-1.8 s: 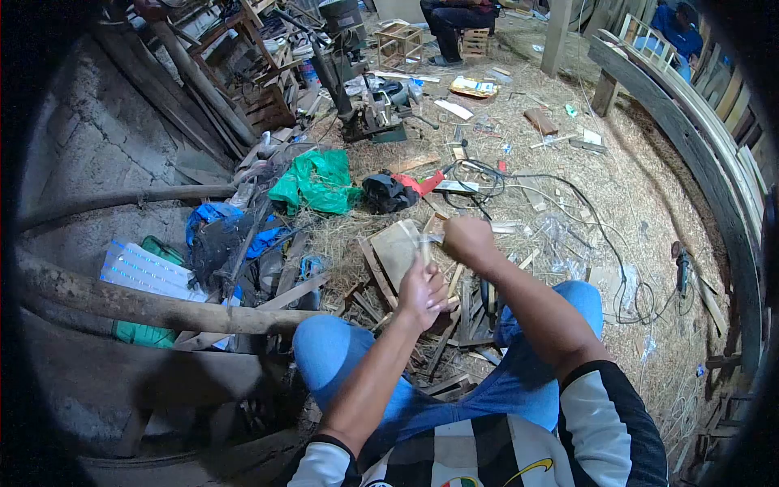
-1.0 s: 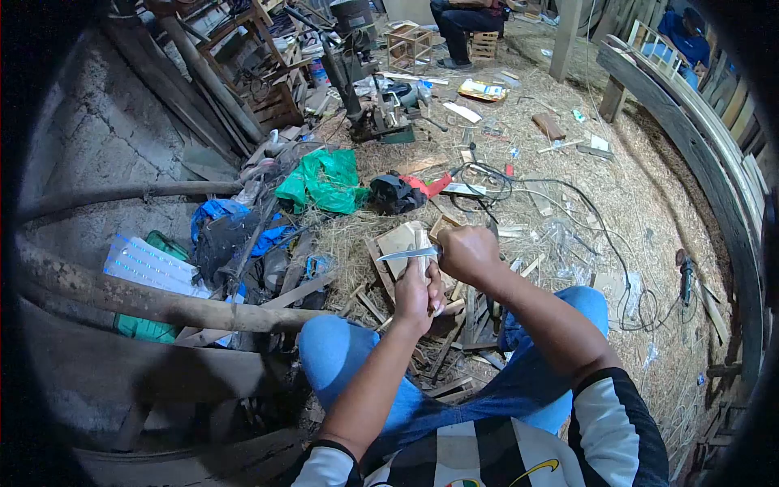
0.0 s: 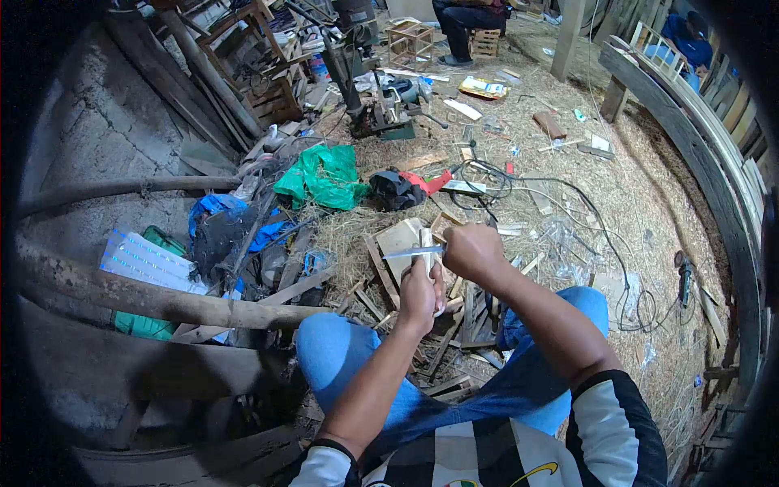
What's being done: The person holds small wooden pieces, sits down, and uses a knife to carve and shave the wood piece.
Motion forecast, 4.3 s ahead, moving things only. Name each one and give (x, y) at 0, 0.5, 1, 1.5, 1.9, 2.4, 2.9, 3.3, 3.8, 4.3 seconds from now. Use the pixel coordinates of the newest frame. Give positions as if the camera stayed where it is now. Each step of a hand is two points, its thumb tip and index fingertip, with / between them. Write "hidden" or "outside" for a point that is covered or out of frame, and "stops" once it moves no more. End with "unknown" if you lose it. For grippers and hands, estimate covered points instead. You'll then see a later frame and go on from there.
small pale wooden stick: (428, 263) (427, 264) (423, 268) (422, 266) (425, 264) (429, 266) (431, 261) (432, 271) (380, 255) (413, 266)
steel-bladed carving knife: (427, 250) (433, 241) (478, 194) (420, 258) (431, 246) (427, 251) (427, 252) (480, 200) (418, 255) (459, 196)
left hand: (418, 250)/(436, 273) (415, 253)/(434, 276) (412, 255)/(431, 283) (413, 252)/(429, 275) (417, 250)/(432, 275) (418, 255)/(439, 272) (422, 250)/(438, 272) (417, 261)/(442, 283) (370, 255)/(391, 248) (395, 255)/(423, 253)
right hand: (454, 249)/(456, 247) (460, 242)/(462, 241) (494, 203)/(496, 206) (444, 256)/(450, 254) (460, 239)/(463, 241) (447, 252)/(456, 249) (444, 251)/(454, 245) (496, 202)/(496, 202) (407, 270)/(416, 280) (435, 231)/(436, 235)

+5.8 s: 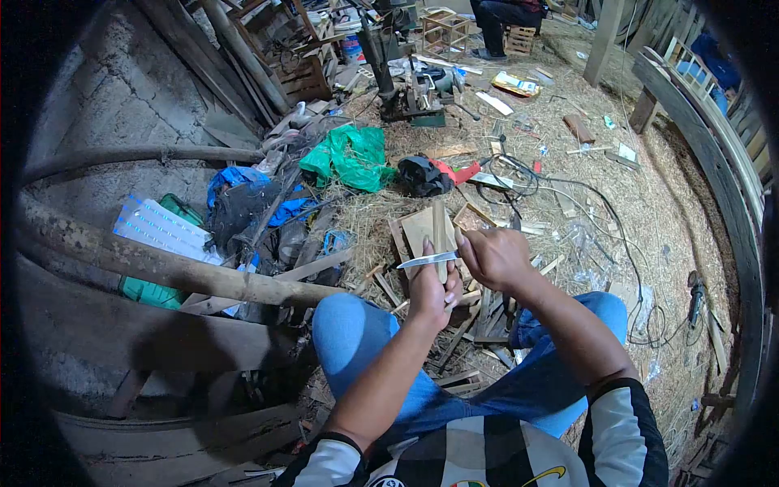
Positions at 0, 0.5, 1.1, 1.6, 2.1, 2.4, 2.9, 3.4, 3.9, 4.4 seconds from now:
small pale wooden stick: (439, 243) (443, 240) (448, 248) (465, 255) (450, 244) (465, 250) (447, 248) (463, 259) (449, 247) (464, 255)
steel-bladed carving knife: (441, 257) (445, 258) (466, 224) (496, 196) (444, 262) (488, 209) (443, 264) (493, 206) (443, 262) (476, 214)
left hand: (423, 243)/(449, 265) (431, 240)/(456, 262) (438, 247)/(457, 272) (450, 253)/(467, 281) (436, 251)/(452, 270) (450, 253)/(466, 283) (434, 251)/(458, 266) (449, 260)/(469, 282) (442, 251)/(459, 266) (451, 259)/(470, 281)
right hand: (461, 242)/(476, 251) (464, 242)/(481, 253) (482, 215)/(498, 229) (507, 197)/(517, 209) (462, 246)/(480, 258) (502, 200)/(510, 217) (462, 249)/(476, 261) (500, 206)/(509, 218) (461, 246)/(474, 260) (492, 212)/(503, 226)

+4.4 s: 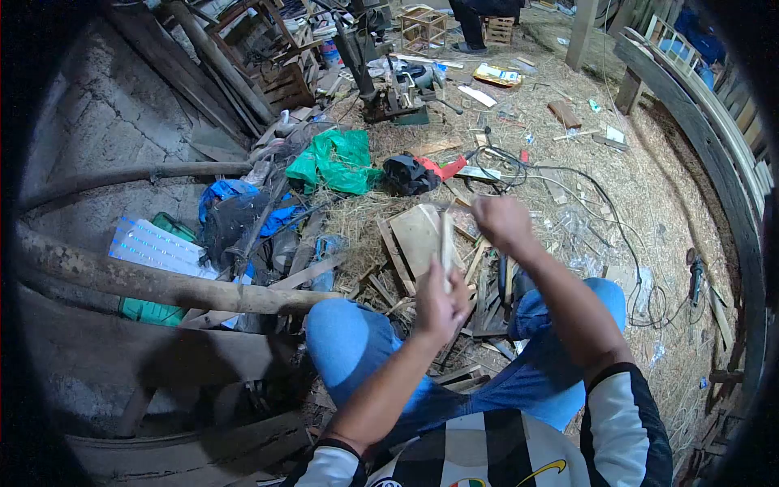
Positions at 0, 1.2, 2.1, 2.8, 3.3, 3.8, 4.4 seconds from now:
small pale wooden stick: (447, 251) (438, 246) (446, 255) (431, 249) (453, 260) (437, 250) (439, 255)
steel-bladed carving knife: (459, 208) (447, 226) (437, 246) (429, 257) (481, 193) (437, 244) (435, 245)
left hand: (434, 256)/(455, 277) (431, 252)/(448, 272) (435, 250)/(455, 268) (419, 248)/(444, 263) (439, 257)/(463, 278) (425, 247)/(448, 267) (426, 250)/(450, 272)
right hand: (475, 205)/(487, 219) (464, 218)/(477, 229) (453, 231)/(469, 246) (448, 238)/(464, 252) (494, 186)/(503, 201) (457, 227)/(473, 241) (454, 231)/(471, 248)

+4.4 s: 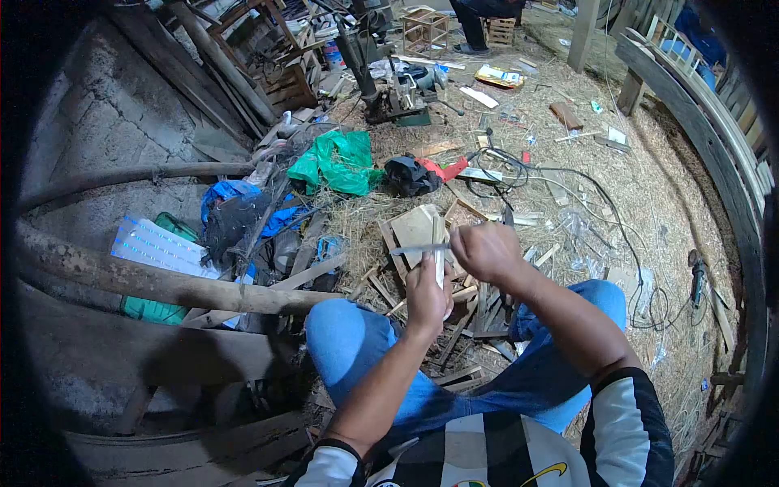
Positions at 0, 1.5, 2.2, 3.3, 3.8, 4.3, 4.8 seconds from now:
small pale wooden stick: (438, 256) (439, 251) (453, 255) (414, 241) (464, 270) (436, 261) (432, 263)
steel-bladed carving knife: (435, 246) (444, 238) (476, 184) (470, 189) (472, 185) (445, 237) (437, 255)
left hand: (425, 251)/(449, 272) (428, 250)/(449, 267) (438, 253)/(468, 260) (409, 243)/(415, 234) (441, 251)/(479, 267) (422, 247)/(446, 264) (426, 251)/(445, 266)
right hand: (453, 232)/(470, 249) (457, 224)/(472, 240) (458, 212)/(454, 215) (454, 214)/(449, 232) (468, 205)/(473, 226) (465, 243)/(472, 236) (461, 250)/(462, 243)

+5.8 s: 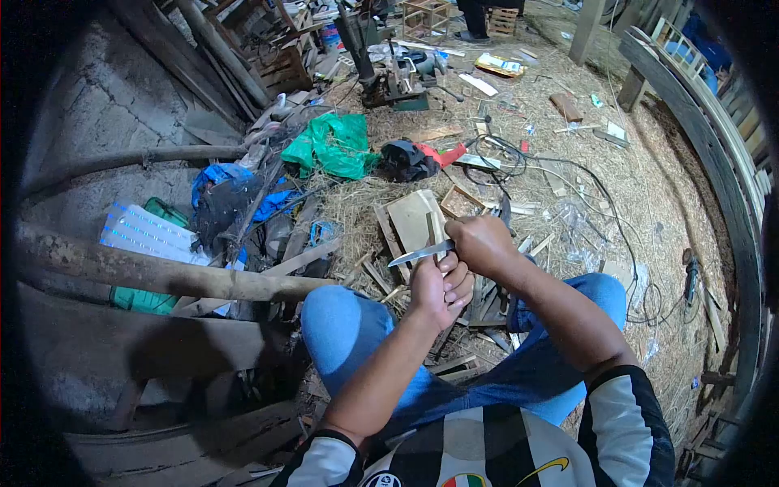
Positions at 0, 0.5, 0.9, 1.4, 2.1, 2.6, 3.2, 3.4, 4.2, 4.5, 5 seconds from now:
small pale wooden stick: (438, 246) (442, 242) (432, 243) (438, 247) (442, 244) (440, 245) (476, 264) (441, 240) (450, 244) (460, 251) (446, 245)
steel-bladed carving knife: (435, 248) (478, 177) (433, 245) (450, 216) (436, 241) (448, 232) (509, 179) (463, 210) (446, 232) (504, 174) (436, 239)
left hand: (433, 240)/(443, 270) (429, 233)/(450, 263) (418, 235)/(445, 256) (425, 235)/(447, 261) (430, 231)/(451, 258) (436, 237)/(448, 254) (465, 254)/(481, 284) (427, 224)/(449, 247) (439, 231)/(458, 255) (444, 245)/(467, 271) (434, 231)/(454, 254)
right hand: (455, 240)/(460, 238) (492, 189)/(489, 185) (460, 240)/(461, 237) (476, 220)/(477, 219) (465, 239)/(466, 236) (475, 226)/(477, 228) (516, 191)/(516, 193) (489, 218)/(487, 217) (468, 230)/(470, 228) (516, 190)/(515, 188) (465, 236)/(468, 234)

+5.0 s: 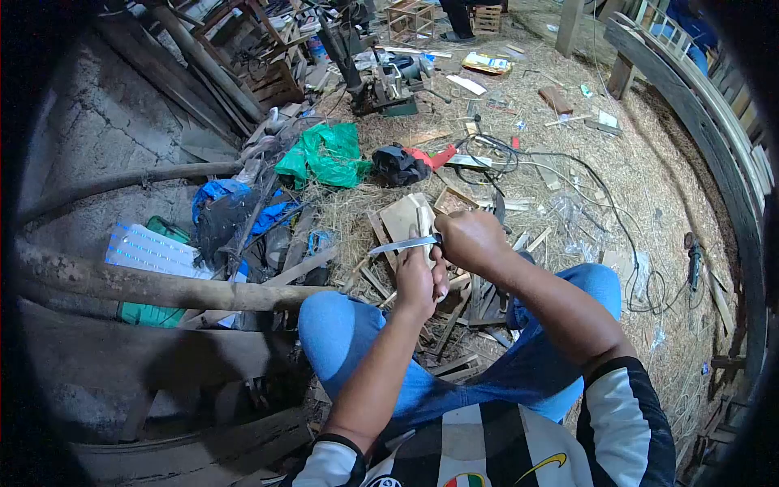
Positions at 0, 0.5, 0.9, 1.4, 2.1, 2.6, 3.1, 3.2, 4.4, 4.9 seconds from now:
steel-bladed carving knife: (419, 241) (432, 230) (442, 218) (433, 228) (435, 229) (432, 228) (445, 209) (433, 222) (429, 230) (438, 218)
right hand: (447, 236)/(451, 234) (460, 227)/(462, 227) (469, 221)/(468, 220) (462, 225)/(463, 227) (462, 227)/(465, 229) (462, 228)/(464, 230) (475, 214)/(475, 212) (464, 223)/(465, 221) (458, 228)/(459, 227) (472, 215)/(472, 215)

